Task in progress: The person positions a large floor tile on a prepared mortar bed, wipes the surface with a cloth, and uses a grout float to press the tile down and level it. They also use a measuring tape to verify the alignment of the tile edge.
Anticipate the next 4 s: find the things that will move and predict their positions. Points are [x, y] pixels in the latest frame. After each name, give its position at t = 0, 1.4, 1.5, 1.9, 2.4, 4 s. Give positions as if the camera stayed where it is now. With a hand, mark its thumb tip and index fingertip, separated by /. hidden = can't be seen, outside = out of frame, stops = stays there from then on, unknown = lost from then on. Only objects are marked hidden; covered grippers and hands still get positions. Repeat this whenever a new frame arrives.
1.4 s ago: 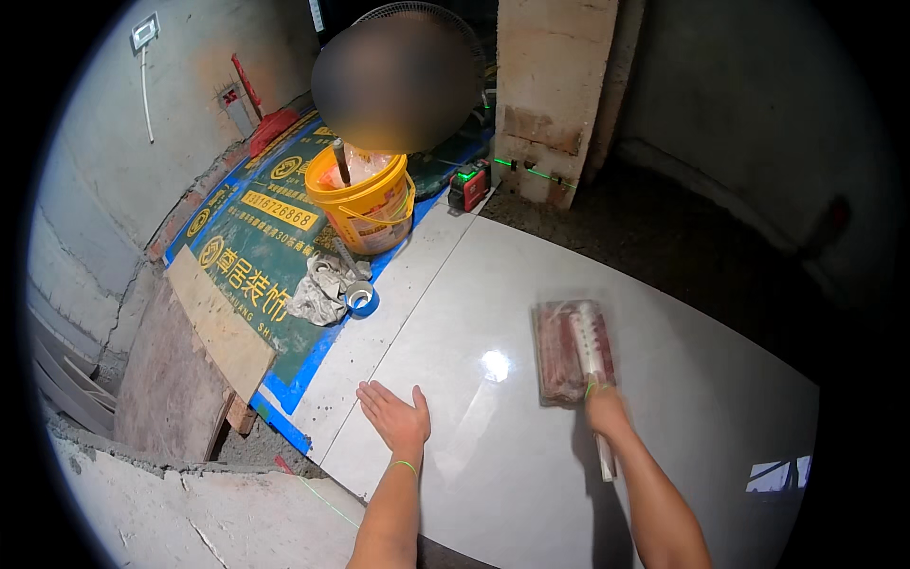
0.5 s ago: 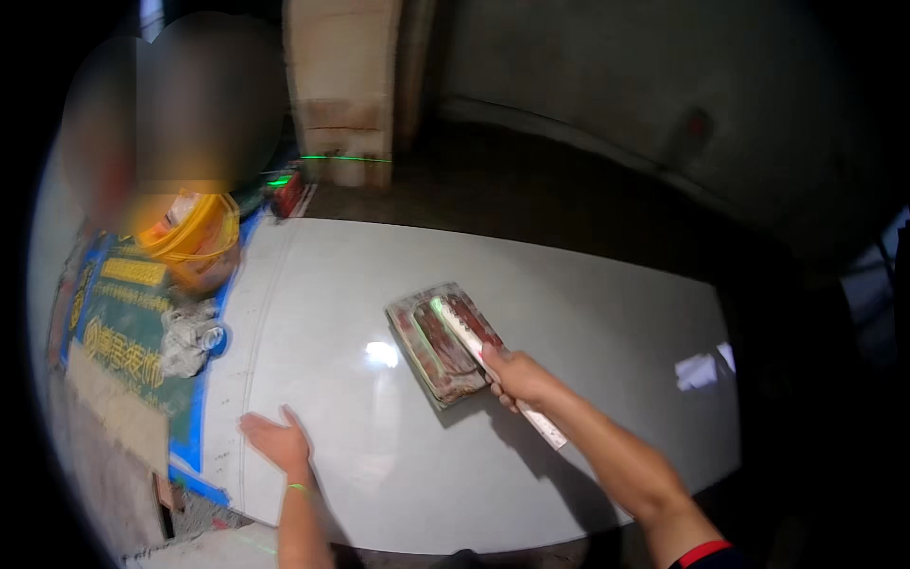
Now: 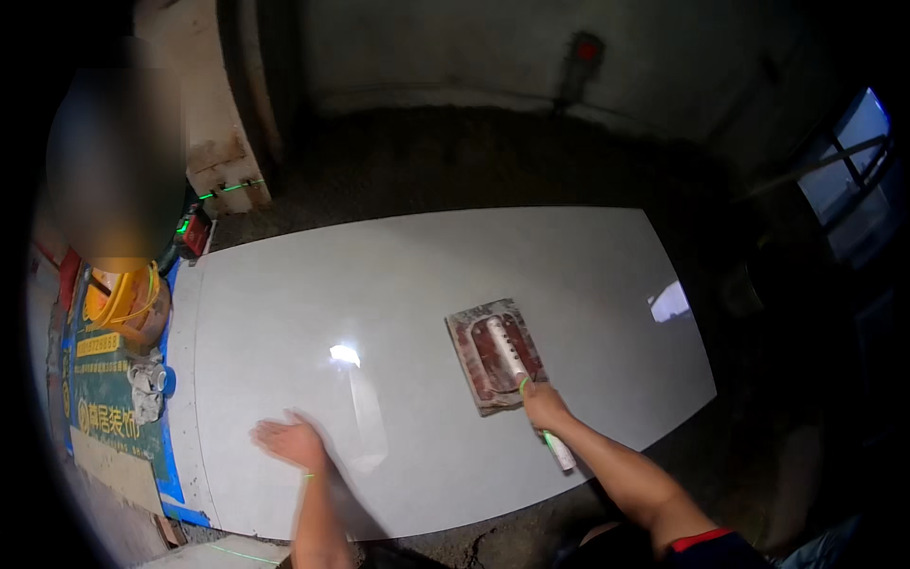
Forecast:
red-brown rubber tile float with long white handle: [498, 358] [530, 112] [546, 170] [533, 141] [525, 240] [583, 337]
left hand: [291, 413]/[260, 423] [421, 398]/[381, 401] [423, 401]/[382, 404] [420, 396]/[381, 399] [420, 392]/[381, 395] [413, 371]/[375, 374]
right hand: [518, 377]/[527, 392] [589, 176]/[585, 212] [580, 227]/[572, 257] [601, 187]/[599, 226] [611, 276]/[612, 311] [638, 400]/[638, 423]

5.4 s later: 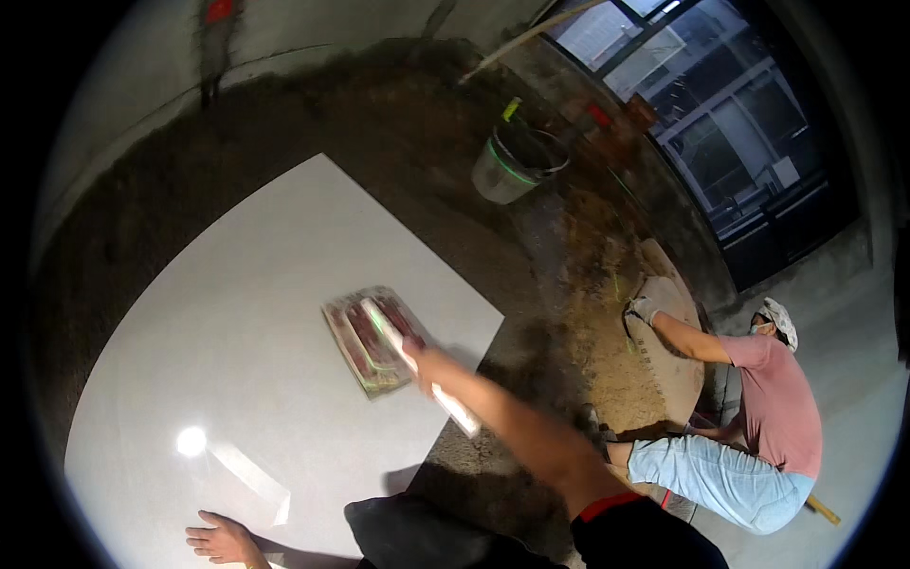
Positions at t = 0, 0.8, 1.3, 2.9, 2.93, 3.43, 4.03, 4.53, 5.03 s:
red-brown rubber tile float with long white handle: [377, 341] [385, 344] [499, 186] [326, 128] [300, 177] [197, 185] [288, 347] [403, 323] [438, 349]
left hand: [211, 517]/[188, 530] [239, 425]/[207, 444] [245, 428]/[209, 444] [253, 421]/[212, 434] [254, 422]/[213, 434] [256, 421]/[217, 430] [254, 418]/[219, 422] [250, 423]/[217, 430] [243, 416]/[210, 421]
right hand: [410, 346]/[414, 376] [410, 373]/[414, 401] [489, 282]/[481, 309] [343, 203]/[346, 228] [326, 231]/[332, 247] [233, 253]/[247, 266] [309, 360]/[336, 373] [430, 340]/[442, 369] [454, 366]/[465, 386]

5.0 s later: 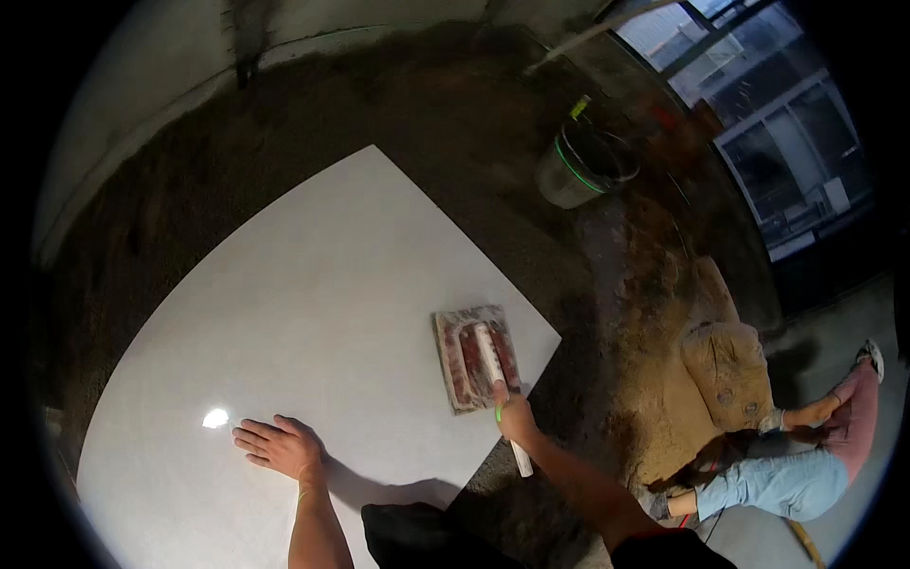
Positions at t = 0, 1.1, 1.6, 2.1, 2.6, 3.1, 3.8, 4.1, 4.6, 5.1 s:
red-brown rubber tile float with long white handle: [478, 360] [372, 477] [358, 512] [358, 498] [317, 536] [238, 561] [285, 519] [280, 531] [576, 219] [215, 301]
left hand: [275, 419]/[241, 423] [228, 548]/[199, 541] [221, 545]/[194, 540] outside outside outside outside outside [217, 528]/[203, 549] [217, 531]/[203, 551]
right hand: [493, 380]/[502, 398] [407, 497]/[424, 499] [399, 529]/[413, 519] [408, 513]/[420, 496] [368, 567]/[371, 543] outside [317, 528]/[341, 523] [310, 532]/[333, 523] [674, 351]/[635, 372] [289, 301]/[314, 348]

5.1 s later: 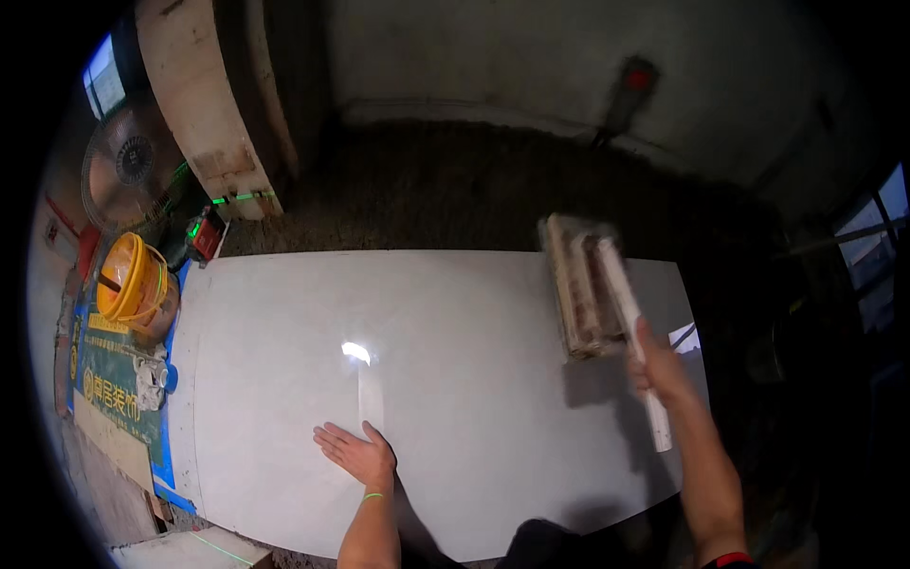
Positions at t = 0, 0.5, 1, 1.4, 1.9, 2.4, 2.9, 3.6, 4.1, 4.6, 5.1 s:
red-brown rubber tile float with long white handle: [590, 290] [544, 268] [557, 280] [639, 345] [642, 326] [636, 283] [533, 340] [452, 329] [393, 337] [328, 284] [277, 241]
left hand: [364, 426]/[323, 426] [363, 424]/[321, 422] [357, 425]/[317, 424] [361, 417]/[327, 415] [353, 419]/[314, 419] [344, 430]/[310, 424] [373, 422]/[327, 410] [231, 415]/[201, 423] stops
right hand: [651, 328]/[639, 364] [599, 280]/[594, 319] [597, 289]/[592, 319] [649, 342]/[651, 350] [664, 335]/[662, 345] [648, 323]/[641, 341] [552, 357]/[561, 374] [473, 332]/[487, 358] [414, 343]/[441, 355] [354, 314]/[370, 317] [302, 273]/[322, 300]

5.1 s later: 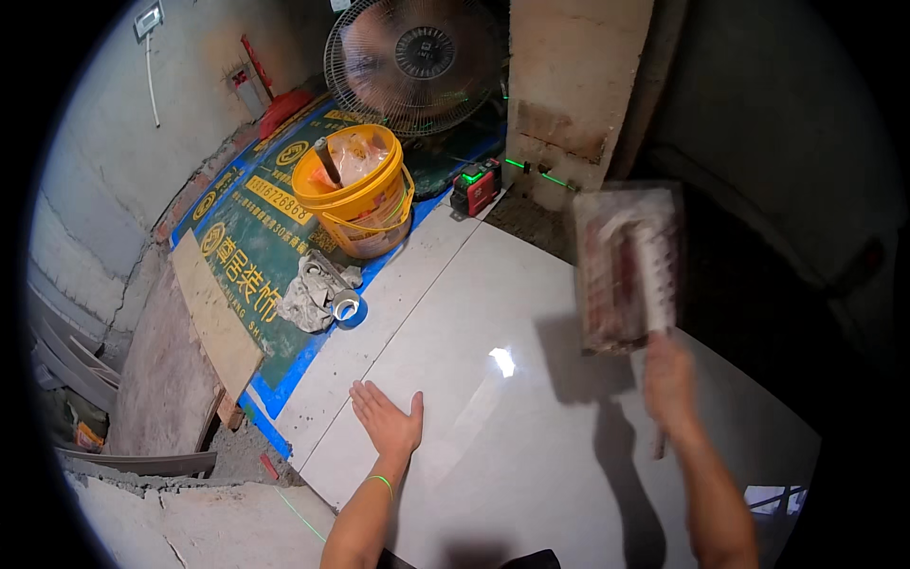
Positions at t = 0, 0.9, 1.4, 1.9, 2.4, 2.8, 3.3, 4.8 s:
red-brown rubber tile float with long white handle: [630, 273] [840, 487] [701, 494] [785, 502] [767, 551] [734, 556] [803, 532] [751, 470]
left hand: [417, 399]/[364, 384] [522, 470]/[488, 448] [626, 525]/[601, 492] [620, 506]/[595, 473] [628, 503]/[603, 470] [631, 485]/[604, 461] unknown

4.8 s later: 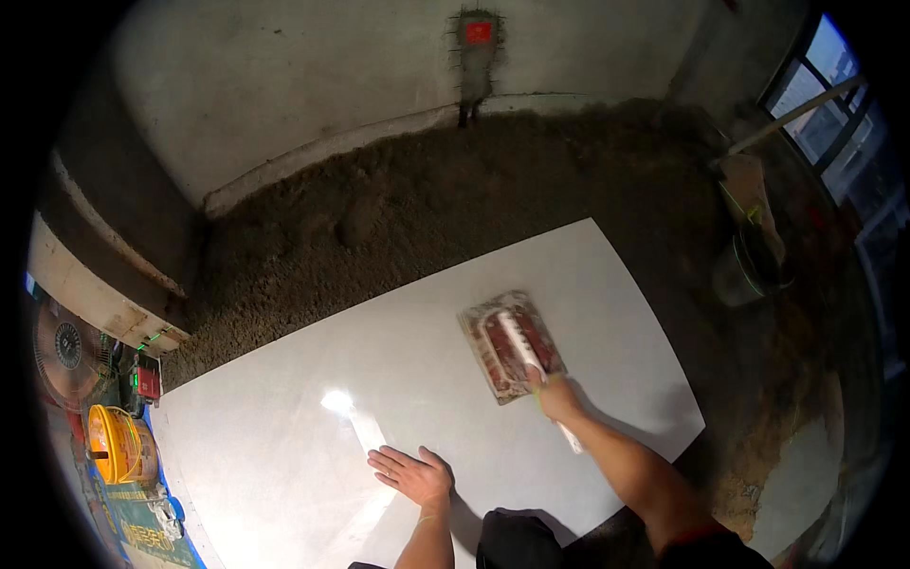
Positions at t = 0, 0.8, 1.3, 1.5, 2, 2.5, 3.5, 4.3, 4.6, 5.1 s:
red-brown rubber tile float with long white handle: [513, 347] [566, 311] [695, 364] [708, 416] [751, 353] [743, 223] [538, 301] [209, 425] [203, 501] [271, 509]
left hand: [421, 451]/[379, 450] [403, 442]/[367, 442] [407, 435]/[369, 435] [403, 438]/[367, 435] [418, 441]/[380, 440] [430, 446]/[388, 444] [273, 540]/[247, 552] [245, 540]/[227, 552] [240, 540]/[224, 551] [246, 547]/[229, 559]
right hand: [534, 366]/[554, 358] [624, 379]/[615, 410] [723, 420]/[708, 448] [696, 475]/[684, 488] [741, 421]/[724, 440] [757, 306]/[737, 334] [628, 332]/[626, 349] [252, 478]/[284, 478] [221, 495]/[253, 509] [286, 511]/[315, 500]

